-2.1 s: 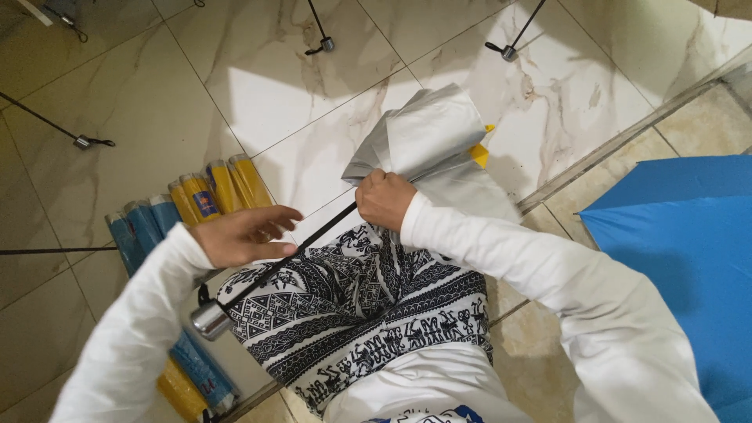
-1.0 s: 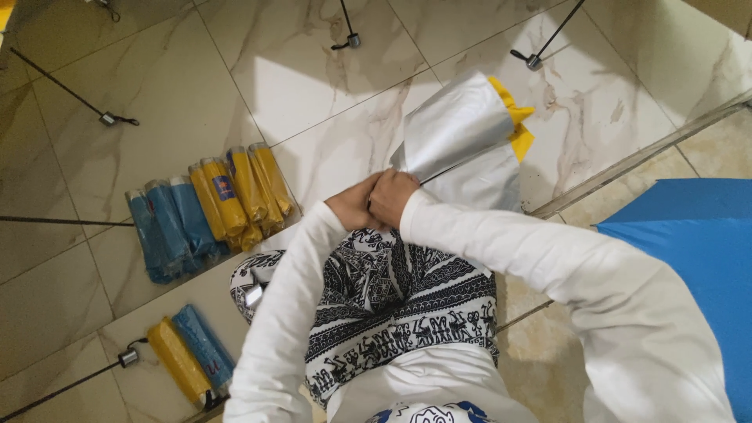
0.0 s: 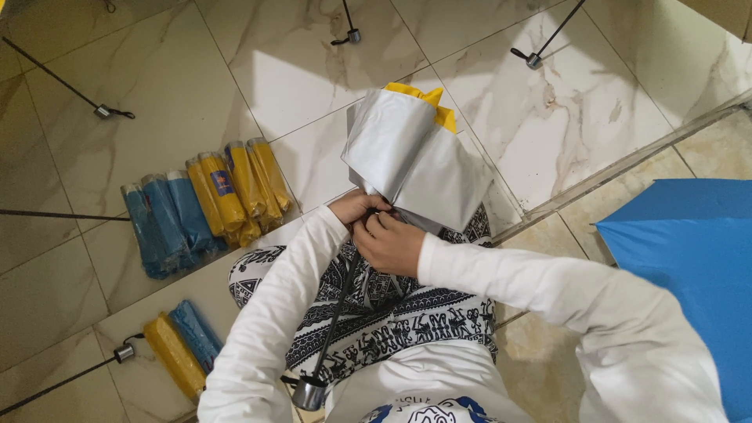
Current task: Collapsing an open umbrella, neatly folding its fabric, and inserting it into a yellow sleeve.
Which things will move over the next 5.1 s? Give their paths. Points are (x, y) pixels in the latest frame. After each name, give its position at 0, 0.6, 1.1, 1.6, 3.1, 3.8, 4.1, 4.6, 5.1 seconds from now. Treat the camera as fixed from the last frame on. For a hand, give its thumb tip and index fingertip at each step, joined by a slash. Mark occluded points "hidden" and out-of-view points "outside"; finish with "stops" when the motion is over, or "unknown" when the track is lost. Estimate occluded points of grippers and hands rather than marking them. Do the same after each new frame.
yellow and silver folding umbrella: (405, 159) (388, 165) (378, 178) (372, 178) (351, 177) (382, 221) (385, 214) (380, 208) (382, 214)
left hand: (392, 210)/(393, 204) (359, 216)/(356, 209) (352, 232)/(335, 199) (335, 223)/(337, 206) (326, 241)/(308, 193) (349, 264)/(356, 248) (349, 256)/(346, 230) (346, 253)/(335, 194) (345, 254)/(357, 197)
right hand: (368, 247)/(360, 234) (432, 182)/(440, 162) (421, 158)/(424, 150) (430, 157)/(426, 140) (390, 153)/(385, 141) (394, 208)/(395, 179) (407, 233)/(381, 219) (406, 239)/(372, 204) (405, 240)/(366, 201)

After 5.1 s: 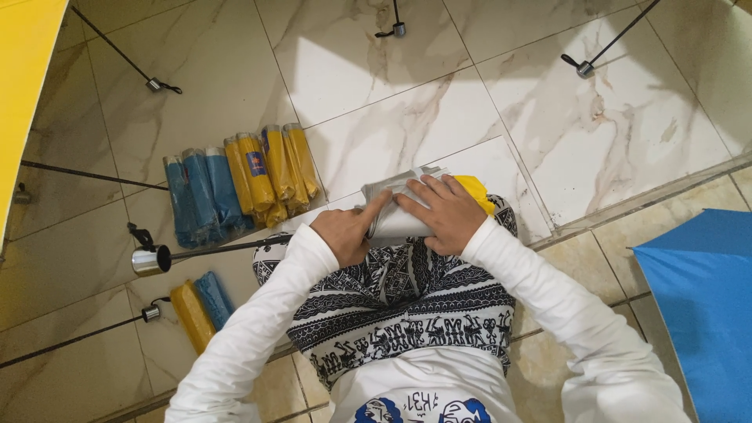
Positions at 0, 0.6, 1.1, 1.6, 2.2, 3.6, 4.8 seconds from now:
yellow and silver folding umbrella: (409, 210) (411, 209) (414, 215) (412, 220) (415, 239) (423, 261) (421, 235)
left hand: (367, 246)/(386, 191) (376, 244)/(386, 200) (382, 244)/(393, 204) (377, 251)/(393, 209) (374, 255)/(399, 223) (380, 257)/(404, 243) (391, 256)/(386, 214)
right hand: (429, 239)/(395, 195) (427, 234)/(413, 207) (417, 217)/(402, 206) (415, 241)/(415, 206) (411, 231)/(425, 225) (388, 224)/(401, 230) (414, 237)/(400, 217)

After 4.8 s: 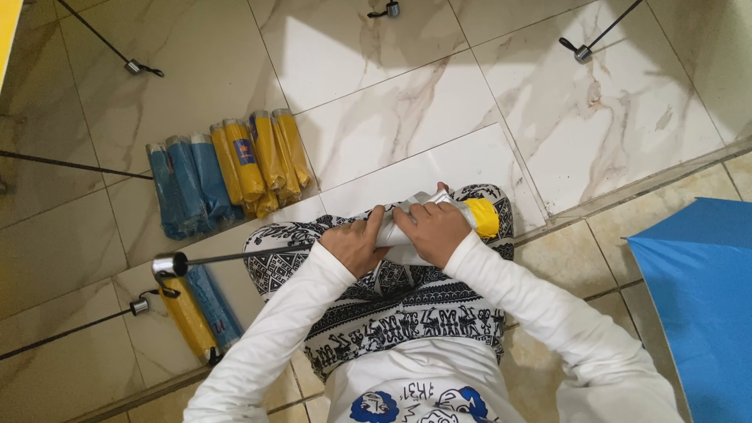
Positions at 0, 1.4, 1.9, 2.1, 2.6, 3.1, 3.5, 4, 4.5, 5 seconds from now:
yellow and silver folding umbrella: (416, 228) (414, 232) (417, 240) (417, 243) (419, 248) (419, 221) (421, 225) (421, 236) (417, 245) (421, 272)
left hand: (385, 249)/(380, 207) (384, 238)/(379, 215) (386, 242)/(380, 218) (388, 245)/(383, 219) (397, 267)/(400, 236) (392, 256)/(395, 224) (396, 262)/(386, 216) (399, 260)/(385, 225) (409, 276)/(394, 223) (395, 281)/(388, 261)
right hand: (409, 230)/(395, 210) (401, 228)/(409, 219) (395, 235)/(404, 232) (393, 236)/(403, 234) (394, 232)/(400, 231) (414, 256)/(405, 231) (408, 223)/(405, 216) (416, 254)/(396, 220) (416, 259)/(399, 231) (411, 276)/(395, 269)

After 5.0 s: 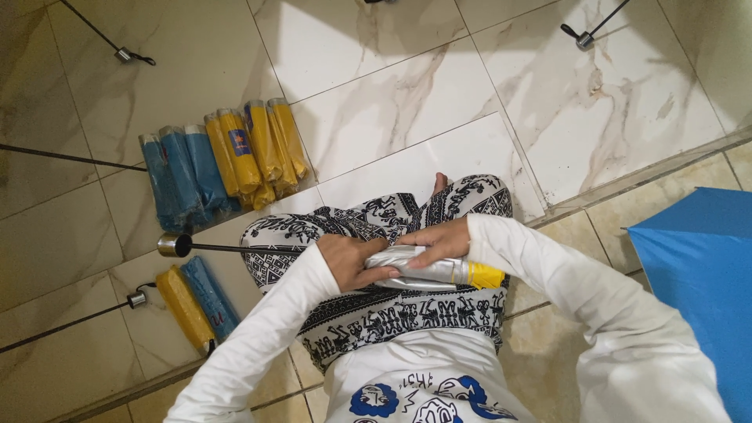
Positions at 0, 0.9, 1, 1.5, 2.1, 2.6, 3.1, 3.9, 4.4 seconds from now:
yellow and silver folding umbrella: (421, 266) (382, 194) (383, 196) (385, 205) (389, 211) (399, 222) (395, 227) (399, 217) (416, 156)
left hand: (395, 275)/(388, 254) (366, 223)/(338, 196) (368, 224)/(340, 194) (371, 233)/(345, 200) (374, 237)/(352, 204) (379, 240)/(372, 206) (375, 243)/(366, 215) (371, 233)/(362, 204) (406, 182)/(374, 138)
right hand: (412, 269)/(395, 262) (400, 221)/(397, 215) (399, 224)/(401, 213) (392, 246)/(389, 225) (404, 236)/(403, 235) (405, 224)/(408, 225) (402, 226)/(404, 224) (421, 218)/(433, 191) (473, 131)/(492, 107)

